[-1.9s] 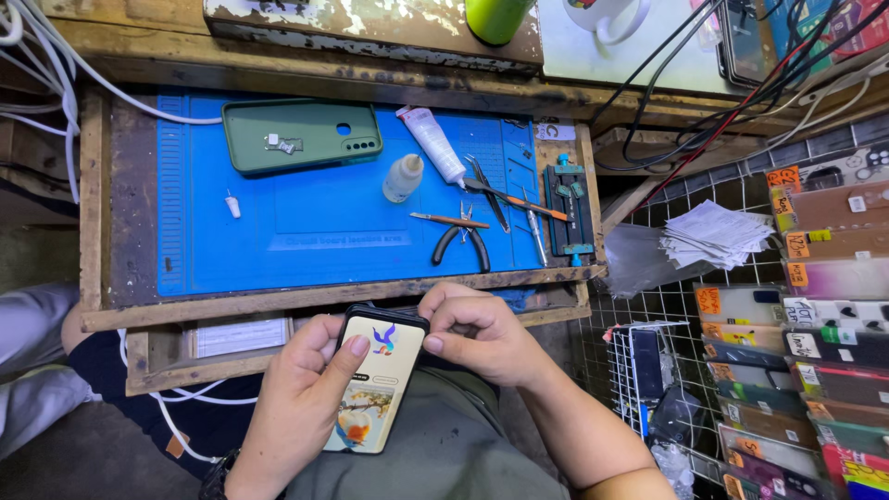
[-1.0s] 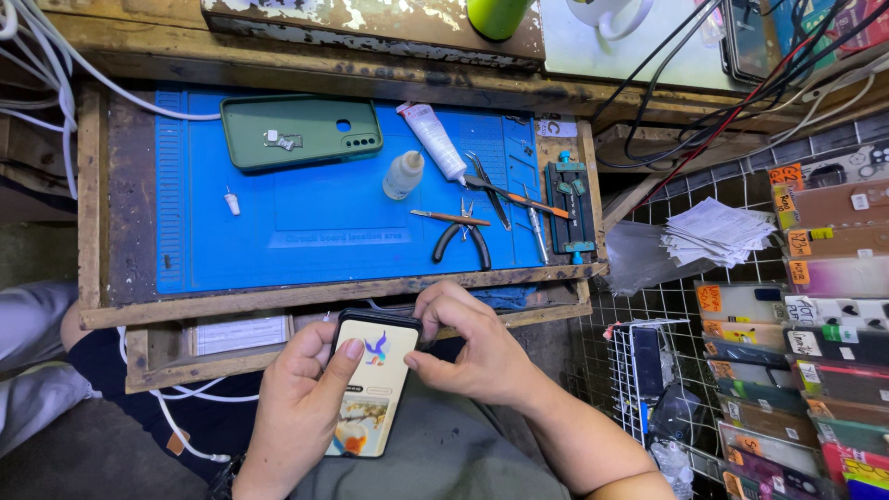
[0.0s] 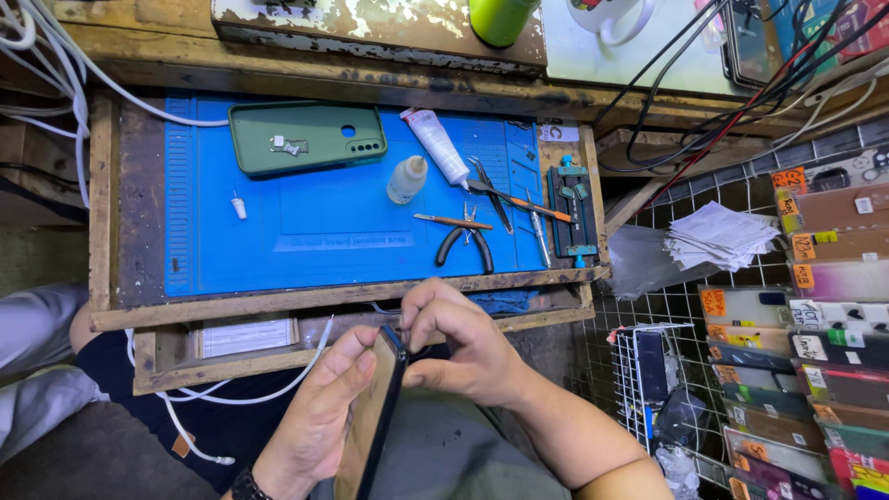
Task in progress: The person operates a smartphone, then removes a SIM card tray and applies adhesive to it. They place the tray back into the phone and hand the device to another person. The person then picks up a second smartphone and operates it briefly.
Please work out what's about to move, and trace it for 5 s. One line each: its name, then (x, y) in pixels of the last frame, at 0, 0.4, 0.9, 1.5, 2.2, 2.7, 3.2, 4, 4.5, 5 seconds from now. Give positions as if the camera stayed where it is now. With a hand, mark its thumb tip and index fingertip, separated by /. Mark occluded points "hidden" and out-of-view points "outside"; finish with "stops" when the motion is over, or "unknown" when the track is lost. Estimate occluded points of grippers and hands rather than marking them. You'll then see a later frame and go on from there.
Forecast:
black smartphone with dark blue back: (371, 415) (357, 421) (365, 419) (358, 360) (342, 342) (332, 337) (346, 330) stops
left hand: (369, 355)/(385, 341) (369, 357)/(392, 367) (378, 365)/(395, 382) (339, 365)/(339, 315) (325, 352)/(311, 306) (317, 347)/(303, 303) (331, 340)/(324, 295) (343, 342)/(333, 297) stops
right hand: (408, 384)/(421, 350) (397, 362)/(377, 345) (390, 392)/(380, 369) (575, 45)/(561, 40) outside (524, 48)/(517, 49) (434, 318)/(436, 326) (395, 339)/(405, 344) (394, 337)/(405, 336) (388, 354)/(406, 340)

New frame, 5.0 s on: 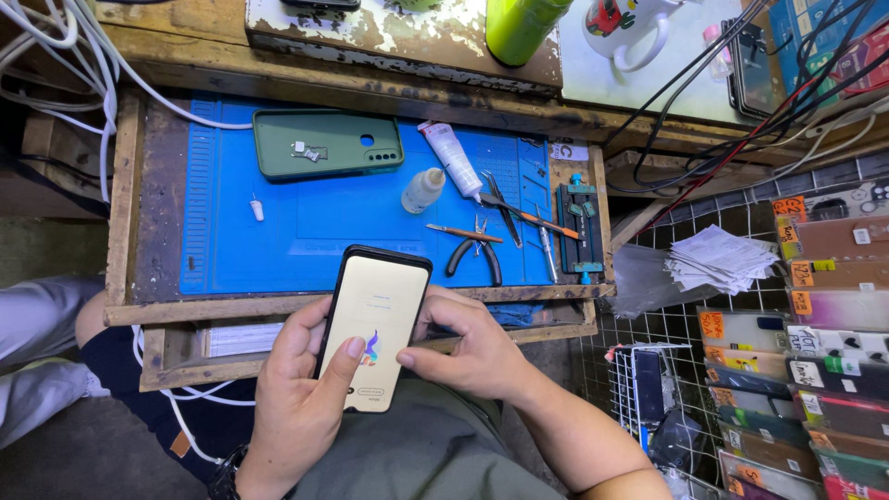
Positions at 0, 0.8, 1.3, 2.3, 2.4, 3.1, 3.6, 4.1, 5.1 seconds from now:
black smartphone with dark blue back: (371, 329) (376, 353) (379, 355) (375, 333) (381, 330) (380, 341) (340, 325) (315, 322) (321, 286)
left hand: (358, 345)/(347, 299) (358, 338)/(383, 296) (362, 342)/(398, 308) (364, 346)/(352, 296) (367, 345)/(353, 296) (370, 348)/(369, 301) (358, 391)/(300, 278) (323, 377)/(304, 253) (249, 263)/(332, 240)
right hand: (405, 356)/(421, 343) (408, 359)/(409, 358) (402, 349)/(405, 345) (389, 365)/(382, 335) (391, 372)/(380, 327) (435, 283)/(423, 279) (431, 295)/(418, 300) (415, 326)/(389, 339) (386, 340)/(384, 324)

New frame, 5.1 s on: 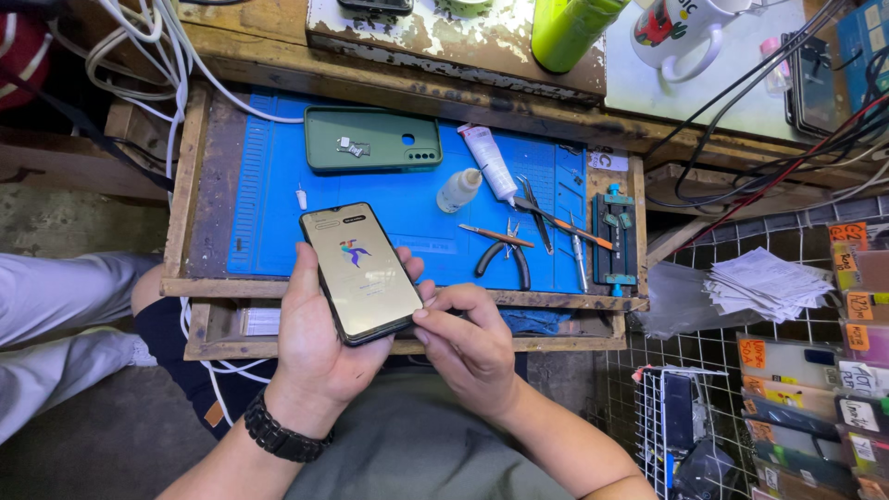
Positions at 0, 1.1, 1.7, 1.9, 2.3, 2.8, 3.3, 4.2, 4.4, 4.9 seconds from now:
black smartphone with dark blue back: (361, 272) (364, 274) (366, 283) (366, 283) (374, 288) (381, 288) (386, 294) (334, 239) stops
left hand: (296, 245)/(374, 230) (295, 253)/(383, 233) (300, 272)/(397, 257) (298, 270)/(397, 254) (304, 278)/(398, 257) (329, 283)/(388, 264) (339, 294)/(388, 267) (278, 226)/(353, 202) (278, 232)/(352, 210) (284, 234)/(345, 214)
right hand: (418, 330)/(419, 313) (403, 366)/(393, 356) (403, 373)/(395, 360) (395, 382)/(378, 367) (390, 379)/(388, 352) (386, 310)/(392, 269) (366, 315)/(375, 267) (374, 302)/(385, 253) (342, 324)/(340, 269) (344, 327)/(345, 275)

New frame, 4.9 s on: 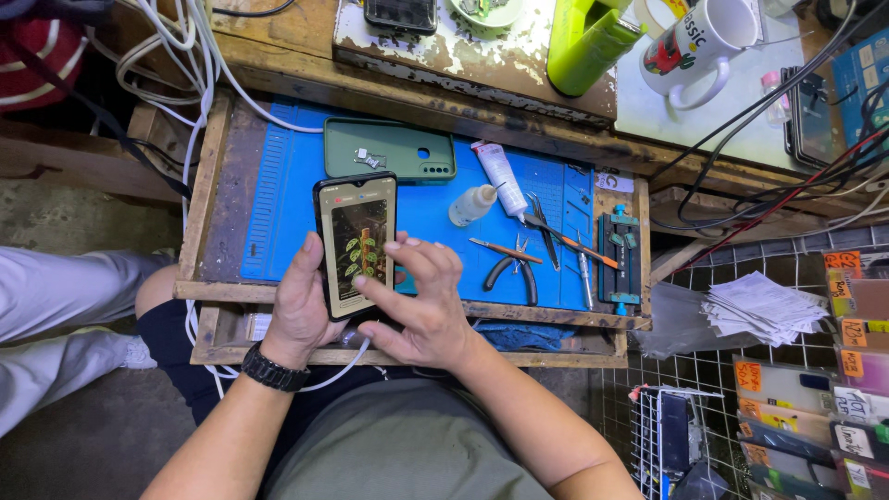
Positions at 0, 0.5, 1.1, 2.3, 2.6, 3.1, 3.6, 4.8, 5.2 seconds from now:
left hand: (307, 233)/(365, 215) (301, 233)/(373, 216) (303, 231)/(369, 214) (302, 225)/(374, 211) (292, 221)/(368, 204) stops
right hand: (360, 327)/(364, 276) (366, 319)/(379, 266) (363, 338)/(367, 286) (371, 334)/(383, 281) (376, 330)/(381, 297) (377, 334)/(377, 301) (381, 331)/(381, 301) (375, 321)/(381, 277) (384, 306)/(397, 262)

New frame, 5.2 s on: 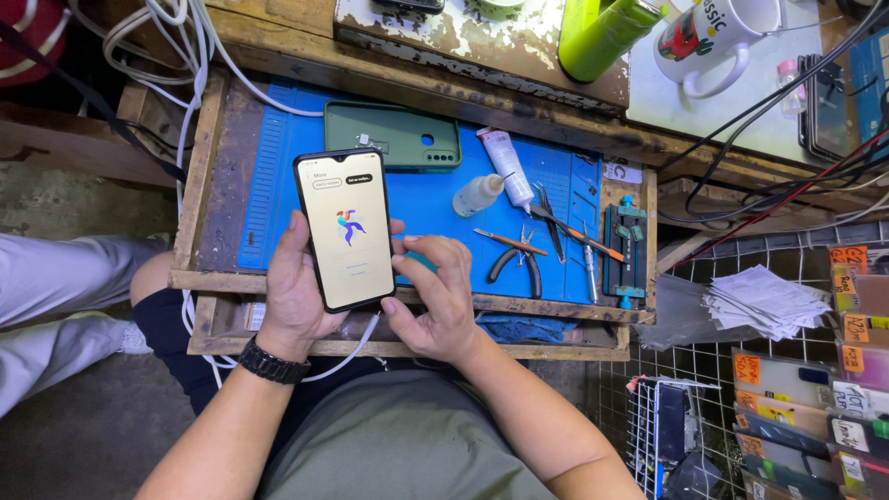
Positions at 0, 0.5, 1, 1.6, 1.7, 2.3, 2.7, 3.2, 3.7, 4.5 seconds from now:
left hand: (292, 212)/(364, 195) (294, 206)/(382, 213) stops
right hand: (383, 301)/(398, 256) (400, 295)/(398, 223) (402, 295)/(396, 220) (405, 293)/(399, 220) (406, 292)/(400, 220) (408, 291)/(402, 220) (404, 291)/(403, 219) (404, 290)/(402, 218) (408, 289)/(405, 219) (412, 297)/(400, 241)

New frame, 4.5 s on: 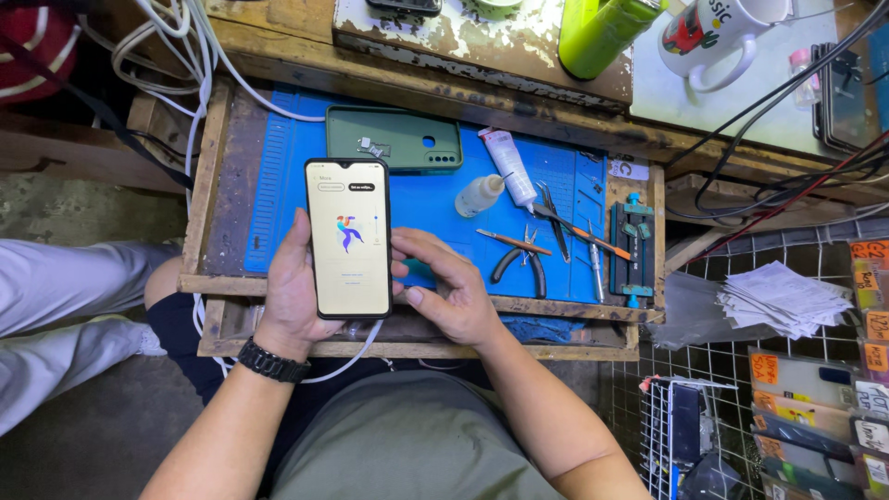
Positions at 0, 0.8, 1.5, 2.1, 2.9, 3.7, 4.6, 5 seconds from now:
black smartphone with dark blue back: (350, 237) (349, 236) (349, 236) (353, 239) (349, 232) (333, 242) (331, 219) (336, 263)
left hand: (293, 209)/(378, 216) (293, 209)/(378, 215) (291, 209)/(379, 219) (298, 215)/(379, 216) (294, 213)/(376, 209) (267, 221)/(340, 212) (338, 251)/(301, 215) (361, 268)/(304, 210)
right hand: (407, 296)/(395, 240) (407, 295)/(395, 238) (410, 290)/(394, 234) (404, 281)/(400, 232) (393, 281)/(406, 213) (391, 287)/(397, 265) (398, 269)/(408, 219) (392, 298)/(392, 272)

